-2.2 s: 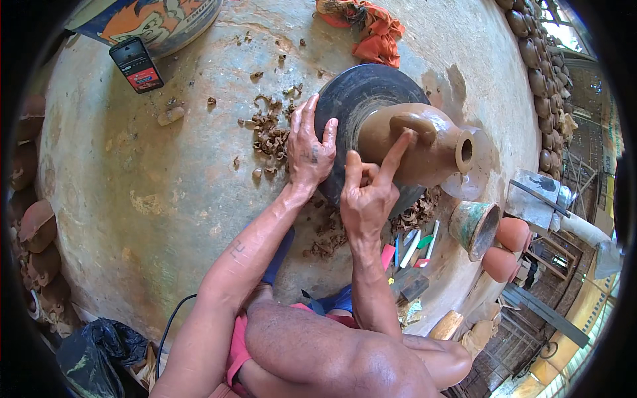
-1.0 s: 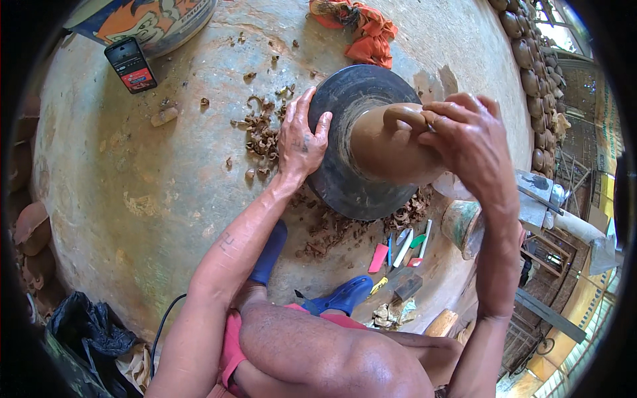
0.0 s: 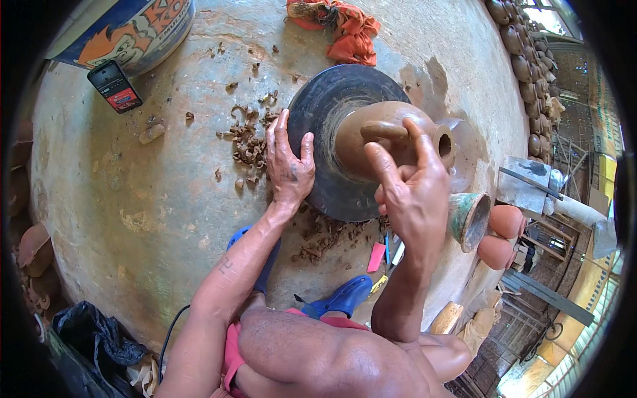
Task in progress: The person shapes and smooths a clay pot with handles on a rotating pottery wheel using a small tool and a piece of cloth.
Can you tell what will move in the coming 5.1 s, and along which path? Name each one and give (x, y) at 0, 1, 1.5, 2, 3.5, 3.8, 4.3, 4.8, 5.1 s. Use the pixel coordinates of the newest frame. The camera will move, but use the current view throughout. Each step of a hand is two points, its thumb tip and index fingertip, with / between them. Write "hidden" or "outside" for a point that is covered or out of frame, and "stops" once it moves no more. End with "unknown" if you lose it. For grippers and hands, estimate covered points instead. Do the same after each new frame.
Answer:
left hand: (310, 135)/(285, 111) (310, 147)/(280, 125) (311, 146)/(280, 123) stops
right hand: (381, 149)/(416, 129) (337, 159)/(404, 150) (367, 168)/(386, 155) (378, 138)/(402, 125) (405, 178)/(423, 168) (397, 169)/(427, 152) (349, 185)/(367, 172) (398, 150)/(405, 119) (391, 129)/(408, 121)

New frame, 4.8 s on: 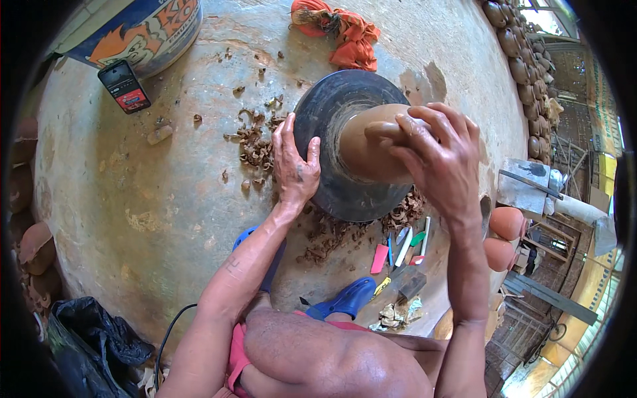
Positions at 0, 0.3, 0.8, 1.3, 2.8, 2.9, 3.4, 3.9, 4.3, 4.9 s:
brown clay pot with two handles: (388, 144) (385, 145) (381, 143) (381, 143) (381, 143) (381, 143) (381, 143) (369, 131) (372, 132) (380, 140)
small pale gray-blue scraper: (402, 236) (402, 236) (402, 236) (402, 236) (402, 236) (402, 236) (402, 236) (402, 236) (435, 225) (430, 155)
right hand: (399, 149)/(406, 119) (392, 129)/(408, 121) (388, 137)/(394, 118) (362, 134)/(386, 105) (289, 262)/(301, 217) (311, 248)/(331, 212) (461, 270)/(468, 261) (391, 232)/(399, 229) (426, 229)/(428, 225) (413, 157)/(418, 148)

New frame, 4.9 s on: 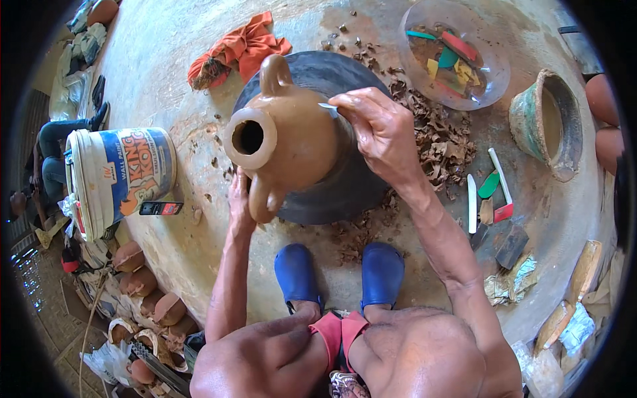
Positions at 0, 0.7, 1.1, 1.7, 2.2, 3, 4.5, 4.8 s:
brown clay pot with two handles: (284, 137) (291, 125) (290, 128) (294, 120) (285, 122) (295, 127) (297, 119) (293, 118)
small pale gray-blue scraper: (329, 108) (350, 125) (350, 129) (351, 136) (340, 142) (333, 139) (324, 152) (411, 193)
left hand: (262, 179)/(258, 169) (253, 176)/(263, 170) (238, 172)/(260, 169) (246, 170)/(256, 166) (236, 161)/(243, 152) (258, 181)/(264, 175) (258, 183)/(276, 181) (250, 181)/(264, 176)
right hand: (346, 114)/(334, 103) (359, 133)/(354, 123) (358, 136)/(353, 128) (356, 143)/(352, 135) (348, 155)/(344, 144) (350, 155)/(337, 141) (337, 170)/(329, 157) (418, 198)/(417, 186)

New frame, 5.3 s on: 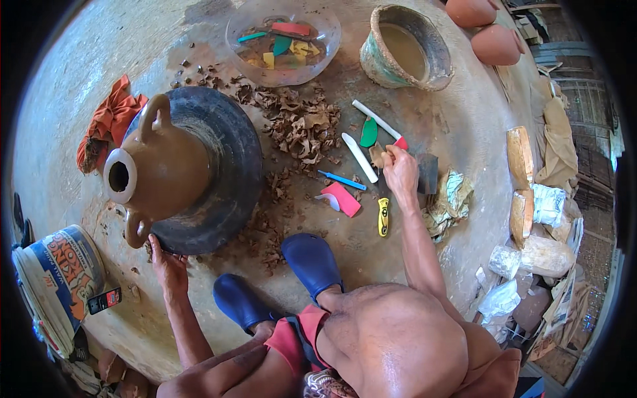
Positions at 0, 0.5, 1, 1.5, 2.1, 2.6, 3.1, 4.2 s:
brown clay pot with two handles: (159, 170) (159, 170) (159, 170) (159, 170) (184, 159) (192, 156) (190, 163) (189, 157)
small clay-stained tan cloth: (377, 156) (377, 156) (369, 155) (385, 119) (61, 186) (57, 209) (55, 230) (57, 231)
left hand: (148, 238)/(158, 228) (150, 240)/(160, 229) (152, 240)/(161, 229) (151, 241)/(161, 231) (135, 208)/(143, 203) (190, 234)/(196, 231) (137, 215)/(146, 208) (156, 233)/(170, 226)
right hand: (383, 155)/(385, 149) (380, 154)/(382, 150) (377, 145)/(378, 143) (400, 119)/(399, 113) (170, 123)/(140, 120) (163, 156)/(137, 143) (153, 161)/(130, 152) (161, 163)/(137, 154)

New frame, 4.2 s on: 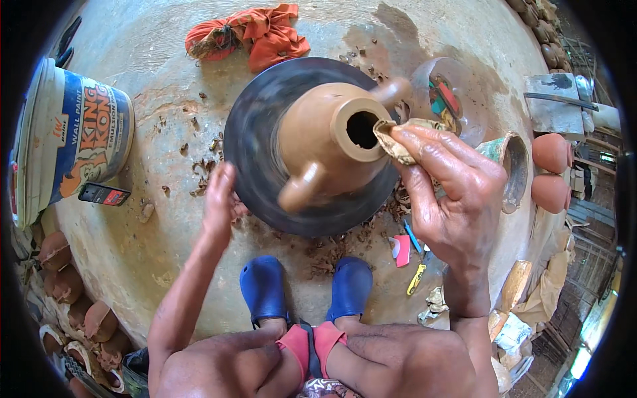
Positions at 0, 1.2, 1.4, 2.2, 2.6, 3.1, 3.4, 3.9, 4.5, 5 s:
small clay-stained tan cloth: (400, 139) (399, 126) (383, 127) (389, 102) (392, 93) (368, 127) (364, 129) (402, 130) (391, 123) (412, 113)
left hand: (234, 174)/(242, 175) (224, 193)/(227, 188) (231, 202)/(231, 196) (236, 169)/(236, 169) (268, 214)/(274, 221) (276, 211)/(289, 222) (313, 235)/(325, 254) (267, 204)/(282, 220) (291, 230)/(299, 240) (296, 231)/(304, 242)
right hand: (407, 159)/(398, 131) (417, 151)/(399, 116) (411, 150)/(386, 115) (408, 169)/(384, 125) (400, 159)/(376, 114) (407, 171)/(388, 128) (407, 150)/(394, 122) (405, 132)/(395, 108) (390, 138)/(387, 113) (412, 130)/(407, 111)

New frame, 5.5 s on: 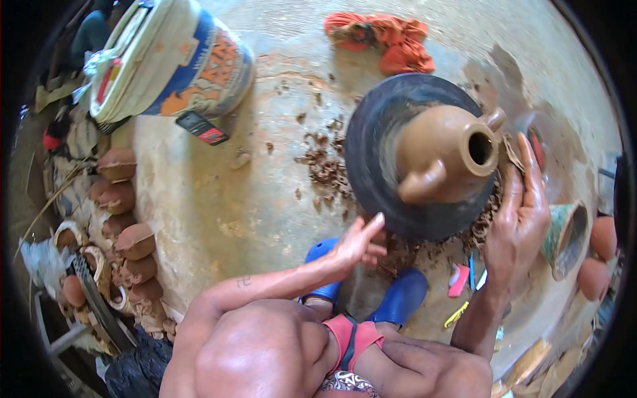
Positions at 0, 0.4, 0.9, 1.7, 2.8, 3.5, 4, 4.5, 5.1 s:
brown clay pot with two handles: (446, 154) (444, 153) (430, 144) (438, 141) (429, 141) (446, 148) (447, 148) (444, 148) (434, 143)
small clay-stained tan cloth: (513, 153) (511, 154) (502, 144) (509, 147) (499, 152) (524, 167) (547, 171) (538, 147) (524, 153)
left hand: (378, 208)/(372, 213) (383, 218)/(382, 229) (384, 231)/(380, 241) (370, 194)/(368, 208) (389, 244)/(384, 253) (357, 162)/(348, 165) (358, 144)/(353, 146) (372, 109)/(357, 109) (369, 109)/(361, 110)
right hand: (511, 166)/(515, 138) (516, 168)/(522, 135) (509, 160)/(521, 126) (513, 161)/(526, 129) (500, 170)/(519, 134) (535, 181)/(546, 148) (556, 183)/(553, 168) (536, 157)/(541, 133) (525, 156)/(523, 133)

